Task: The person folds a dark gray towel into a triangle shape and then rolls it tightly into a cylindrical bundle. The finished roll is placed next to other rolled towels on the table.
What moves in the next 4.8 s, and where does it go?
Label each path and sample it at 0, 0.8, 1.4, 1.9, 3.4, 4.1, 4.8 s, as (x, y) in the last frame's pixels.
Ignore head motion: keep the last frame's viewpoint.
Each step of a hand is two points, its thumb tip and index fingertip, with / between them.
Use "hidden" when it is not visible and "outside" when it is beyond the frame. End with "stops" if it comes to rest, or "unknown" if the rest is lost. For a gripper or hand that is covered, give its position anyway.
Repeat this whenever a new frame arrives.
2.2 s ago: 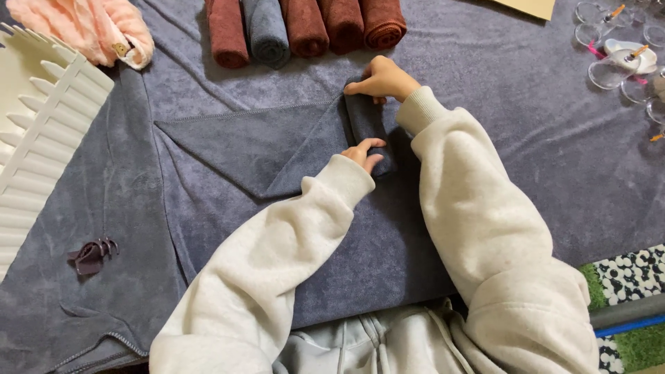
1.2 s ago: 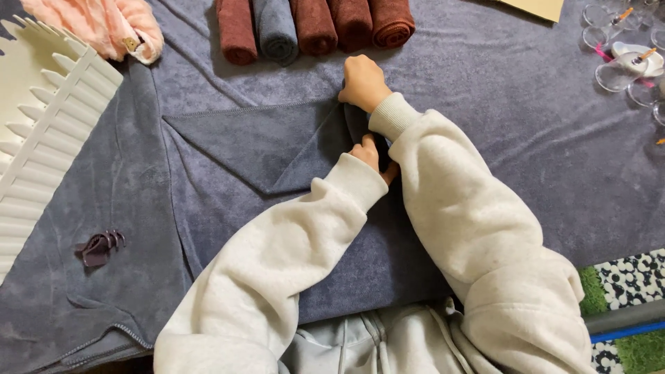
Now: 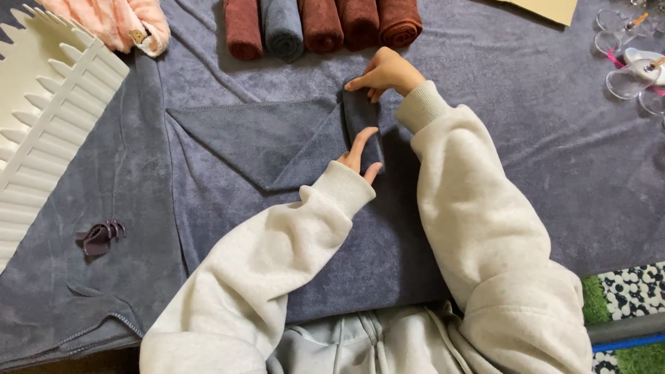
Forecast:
left hand: (377, 166)/(375, 130) (362, 171)/(369, 153) (380, 163)/(367, 150) (367, 163)/(363, 150) (371, 178)/(359, 154) (343, 170)/(351, 156) (338, 188)/(364, 160)
right hand: (344, 89)/(365, 92) (339, 92)/(359, 93) (339, 95)/(357, 77) (335, 93)/(356, 95) (331, 92)/(351, 95) (322, 96)/(348, 77) (320, 98)/(342, 80)

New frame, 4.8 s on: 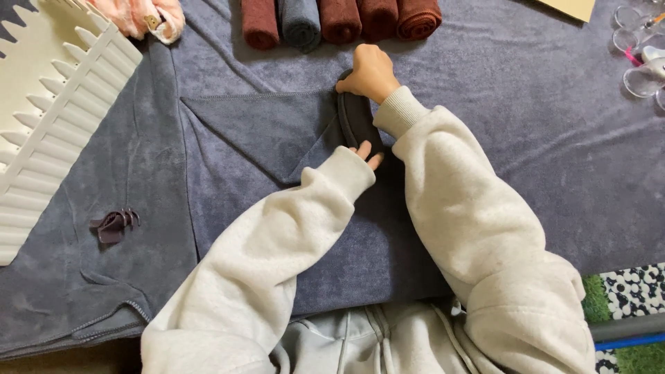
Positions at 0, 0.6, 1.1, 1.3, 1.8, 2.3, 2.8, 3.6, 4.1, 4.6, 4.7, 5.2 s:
dark gray towel: (310, 127) (303, 126) (302, 120) (303, 123) (310, 130) (322, 132) (369, 171) (381, 231) (378, 227) (377, 220) (376, 218) (377, 209)
left hand: (354, 182)/(380, 155) (382, 159)/(364, 154) (373, 137)/(339, 127) (373, 140)/(336, 128) (374, 144)/(345, 141) (387, 156)/(358, 133) (391, 235)/(396, 196) (366, 288)/(377, 272) (367, 280)/(366, 253) (362, 263)/(371, 246) (361, 260)/(370, 247) (375, 277)/(376, 246)
right hand: (337, 90)/(361, 72) (329, 92)/(337, 76) (329, 91)/(339, 72) (333, 89)/(345, 75) (378, 104)/(342, 109) (386, 105)/(365, 105) (445, 208)/(426, 182) (420, 282)/(413, 263) (414, 280)/(409, 250) (408, 258)/(407, 244) (409, 256)/(408, 242) (409, 252)/(413, 223)

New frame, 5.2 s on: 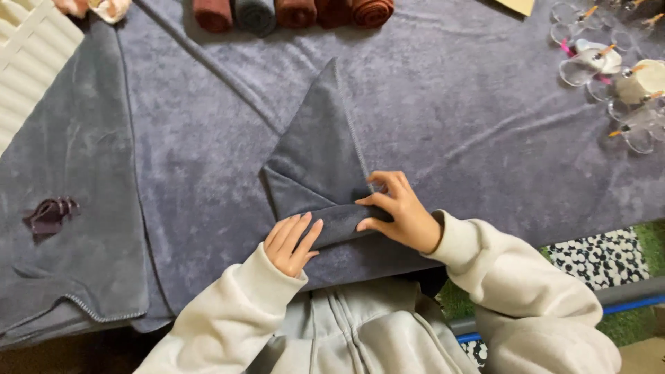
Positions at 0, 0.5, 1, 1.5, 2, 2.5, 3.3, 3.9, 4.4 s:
dark gray towel: (324, 187) (324, 180) (323, 177) (322, 174) (323, 165) (321, 163) (321, 161) stops
left hand: (322, 253)/(323, 223) (321, 241)/(319, 215) (319, 236)/(316, 206) (318, 241)/(315, 202) (318, 220)/(321, 201) (313, 222)/(315, 195) (308, 212)/(311, 184) (296, 196)/(298, 175) (308, 199)/(310, 178)
right hand: (356, 228)/(360, 200) (352, 235)/(348, 224) (353, 226)/(345, 213) (357, 221)/(346, 208) (359, 213)/(343, 191) (356, 205)/(339, 182) (344, 212)/(331, 180) (344, 197)/(327, 166) (341, 185)/(328, 158)

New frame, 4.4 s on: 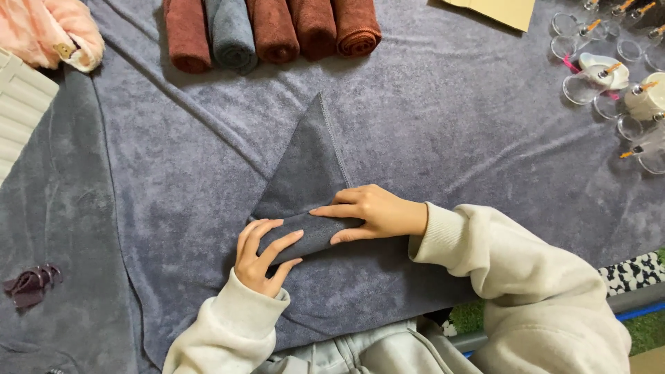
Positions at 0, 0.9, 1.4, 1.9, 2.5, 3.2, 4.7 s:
dark gray towel: (310, 210) (302, 207) (299, 207) (300, 206) (301, 192) (309, 185) (306, 183)
left hand: (299, 253)/(299, 233) (296, 253)/(293, 225) (219, 305)/(184, 238) (293, 266)/(287, 188) (308, 230)/(307, 194) (305, 223)/(302, 186) (304, 213)/(297, 175)
right hand: (332, 242)/(316, 213) (326, 235)/(311, 230) (324, 232)/(307, 219) (325, 232)/(309, 212) (318, 218)/(301, 195) (325, 220)/(314, 174) (324, 209)/(316, 178)

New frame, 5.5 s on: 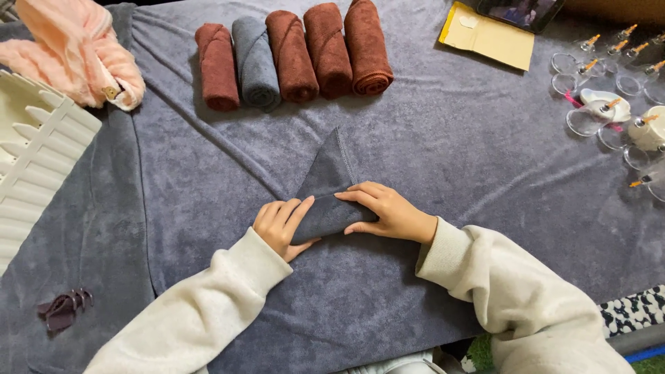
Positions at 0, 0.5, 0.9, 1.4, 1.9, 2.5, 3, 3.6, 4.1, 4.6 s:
dark gray towel: (328, 206) (325, 203) (323, 204) (321, 202) (313, 199) (313, 196) (319, 192) stops
left hand: (321, 237)/(313, 198) (317, 237)/(311, 194) (309, 235)/(306, 195) (308, 234)/(304, 195) (307, 230)/(303, 189) (307, 230)/(294, 185) (328, 218)/(315, 175) (325, 212)/(310, 174) stops
right hand: (345, 232)/(339, 197) (342, 228)/(332, 195) (344, 230)/(335, 191) (363, 227)/(354, 186) (326, 223)/(316, 203) (326, 215)/(317, 194) (322, 201)/(317, 187) (348, 167)/(329, 166) (334, 156)/(349, 151) (351, 98)/(369, 50)

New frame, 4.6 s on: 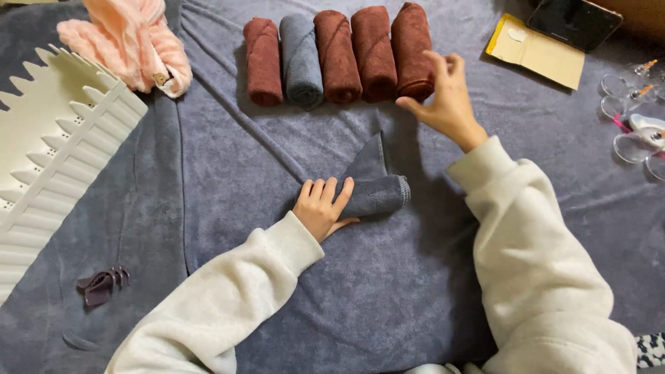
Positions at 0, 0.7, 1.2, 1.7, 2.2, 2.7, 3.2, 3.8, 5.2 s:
dark gray towel: (357, 193) (359, 196) (358, 194) (358, 195) (357, 192) (357, 191) (353, 189) (356, 180) (353, 165)
rolled rust-red towel: (412, 52) (486, 72) (424, 83) (419, 56) (412, 53) (428, 56) stops
left hand: (364, 219)/(349, 180) (363, 219)/(350, 181) (364, 219)/(350, 180) (363, 218)/(349, 180) (363, 218)/(349, 179) (360, 216)/(348, 176) (358, 212)/(346, 170) (358, 204)/(345, 159) (361, 188)/(344, 151)
right hand: (398, 105)/(423, 59) (487, 3)/(507, 14) (422, 62)/(451, 42) (419, 68)/(427, 67) (420, 59)/(441, 54) (388, 180)/(374, 160) (364, 219)/(361, 188) (366, 199)/(360, 174) (363, 193)/(361, 145)

